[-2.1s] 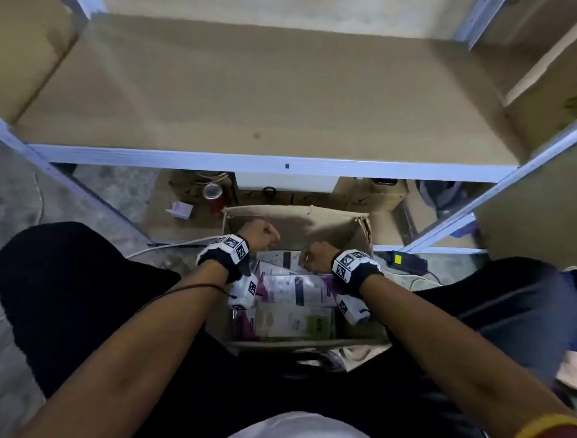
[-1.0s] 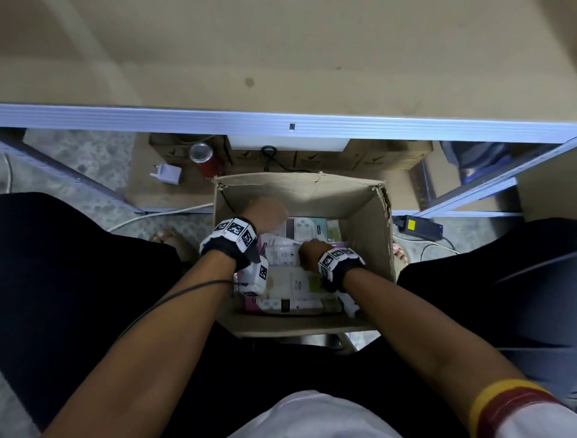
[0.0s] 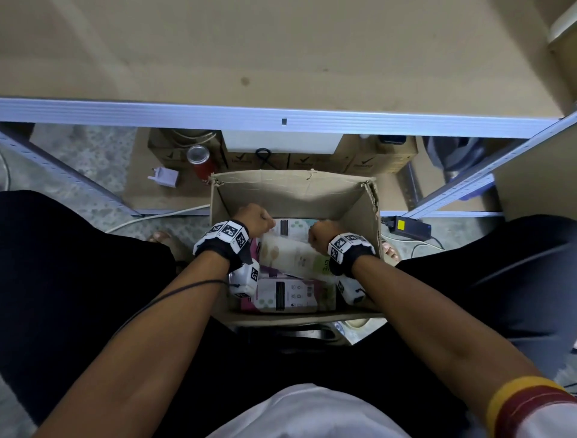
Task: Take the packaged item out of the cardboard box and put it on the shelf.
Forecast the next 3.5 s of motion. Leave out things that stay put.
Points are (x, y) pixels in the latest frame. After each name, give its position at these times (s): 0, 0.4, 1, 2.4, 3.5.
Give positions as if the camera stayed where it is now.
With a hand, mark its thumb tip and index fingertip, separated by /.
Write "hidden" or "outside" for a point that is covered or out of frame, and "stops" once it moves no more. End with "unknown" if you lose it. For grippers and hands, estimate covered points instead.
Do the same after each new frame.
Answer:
cream packet with green label: (296, 257) (304, 227) (298, 207) (310, 189) (331, 217)
pink and white packet: (284, 294) (284, 294) (284, 294) (298, 260) (305, 272)
left hand: (273, 222)/(271, 228) (269, 245)/(265, 246) (273, 279)/(271, 262) (277, 248)/(281, 247) (286, 222)/(288, 220)
right hand: (317, 239)/(317, 243) (329, 214)/(324, 221) (323, 194)/(319, 200) (335, 181)/(326, 187) (349, 174)/(340, 181)

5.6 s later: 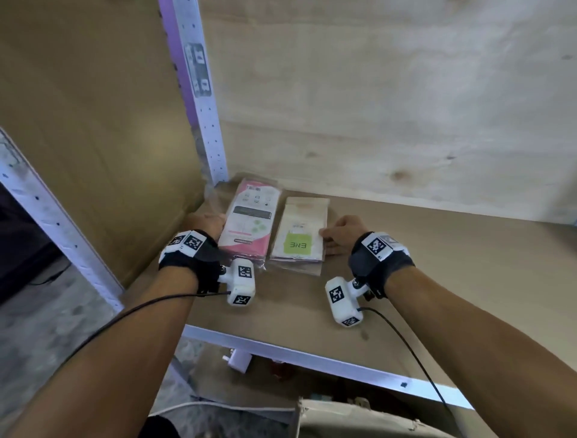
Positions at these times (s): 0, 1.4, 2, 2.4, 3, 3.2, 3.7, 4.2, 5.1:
cream packet with green label: (300, 231) (290, 256) stops
pink and white packet: (250, 218) (239, 247) stops
left hand: (224, 216)/(222, 221) (376, 406)/(374, 419) outside outside outside outside outside outside outside
right hand: (319, 234)/(330, 230) outside outside outside outside outside outside outside outside

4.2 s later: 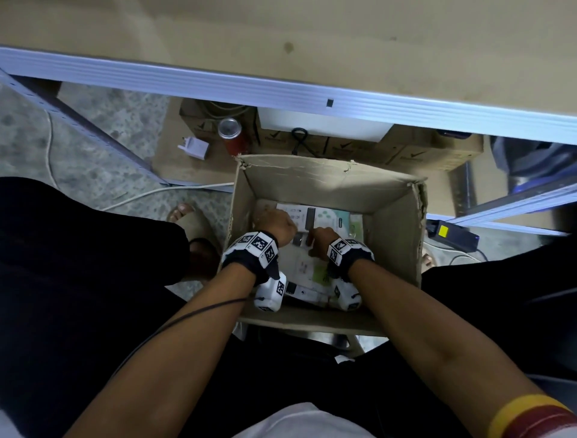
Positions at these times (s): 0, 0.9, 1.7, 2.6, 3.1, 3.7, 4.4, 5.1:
cream packet with green label: (305, 267) (335, 230) (339, 229) (337, 233) (319, 236) (354, 239) (486, 227) outside
bunch of pink and white packets: (305, 293) (305, 293) (305, 293) (324, 290) (315, 295) (323, 315) (332, 183) outside
left hand: (292, 226)/(289, 229) (287, 262)/(295, 245) (293, 262)/(296, 256) (295, 271)/(299, 263) (296, 258)/(299, 263) (306, 223)/(312, 234) (289, 68)/(296, 65) outside
right hand: (313, 251)/(313, 242) (362, 230)/(356, 227) (356, 228)/(354, 228) (355, 233)/(352, 233) (352, 223)/(345, 220) (377, 198)/(364, 202) (504, 140)/(508, 128) outside

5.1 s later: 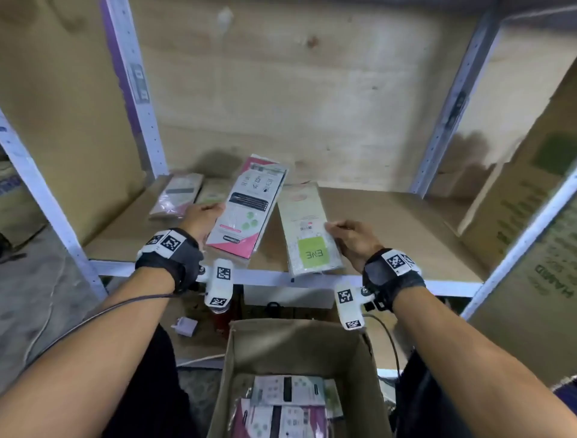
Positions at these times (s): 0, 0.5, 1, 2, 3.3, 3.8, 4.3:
cream packet with green label: (307, 228) (236, 191) (217, 190) (213, 205) (213, 205) hidden hidden
bunch of pink and white packets: (248, 205) (182, 180) (178, 188) (179, 201) (179, 201) hidden hidden
left hand: (223, 207)/(227, 206) (160, 178)/(155, 191) (160, 184)/(149, 194) (221, 220)/(222, 220) (267, 382)/(267, 392) (266, 381)/(263, 388) (262, 382)/(261, 393)
right hand: (325, 229)/(328, 229) (252, 191)/(250, 193) (231, 193)/(233, 194) (290, 250)/(286, 249) (307, 385)/(307, 389) unknown

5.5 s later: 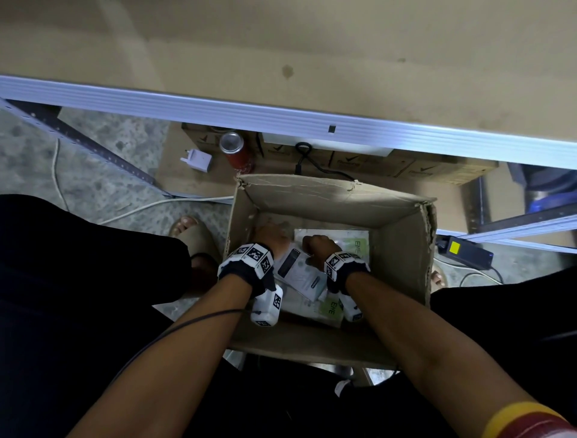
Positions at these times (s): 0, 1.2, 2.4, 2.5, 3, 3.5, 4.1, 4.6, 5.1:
packet bunch with teal and white top: (298, 269) (308, 269) (333, 258) (334, 259) (334, 258) (333, 257) (345, 254) (392, 227) (509, 147)
bunch of cream and pink packets: (311, 307) (311, 307) (311, 307) (311, 307) (312, 306) (304, 312) (311, 336) (302, 337) (289, 80)
left hand: (284, 236)/(282, 239) (284, 246)/(278, 244) (289, 287)/(292, 271) (289, 288)/(292, 274) (288, 277)/(290, 267) (287, 285)/(289, 275) (285, 275)/(293, 278) (269, 216)/(280, 224) (201, 7)/outside
right hand: (308, 259)/(308, 249) (323, 260)/(326, 254) (356, 258)/(356, 256) (357, 258)/(357, 256) (358, 257)/(356, 258) (363, 254)/(365, 261) (389, 234)/(380, 225) (463, 197)/(448, 177) (563, 100)/(565, 89)

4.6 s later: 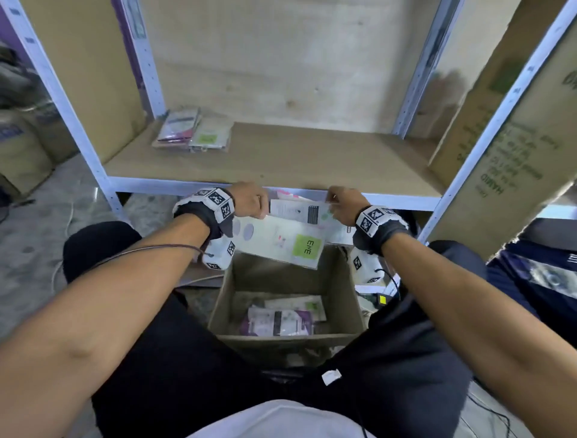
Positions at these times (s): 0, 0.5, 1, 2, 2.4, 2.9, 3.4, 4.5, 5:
packet bunch with teal and white top: (311, 217) (332, 177) (297, 132) (216, 116) (210, 119) (211, 126) (211, 126) (211, 126) hidden
bunch of cream and pink packets: (279, 241) (270, 153) (241, 115) (177, 121) (180, 118) (181, 108) (181, 124) (181, 124) hidden
left hand: (260, 214)/(265, 216) (243, 147)/(247, 145) (217, 118)/(216, 117) (156, 125)/(155, 127) (171, 124)/(171, 126) (171, 108)/(168, 108) (256, 175)/(257, 181) (266, 292)/(264, 299) (262, 295)/(258, 301)
right hand: (335, 206)/(329, 202) (345, 169)/(345, 168) (312, 143)/(309, 143) (224, 120)/(232, 124) (218, 124)/(228, 122) (243, 126)/(243, 126) (291, 191)/(291, 192) (294, 279)/(296, 288) (299, 304)/(298, 302)

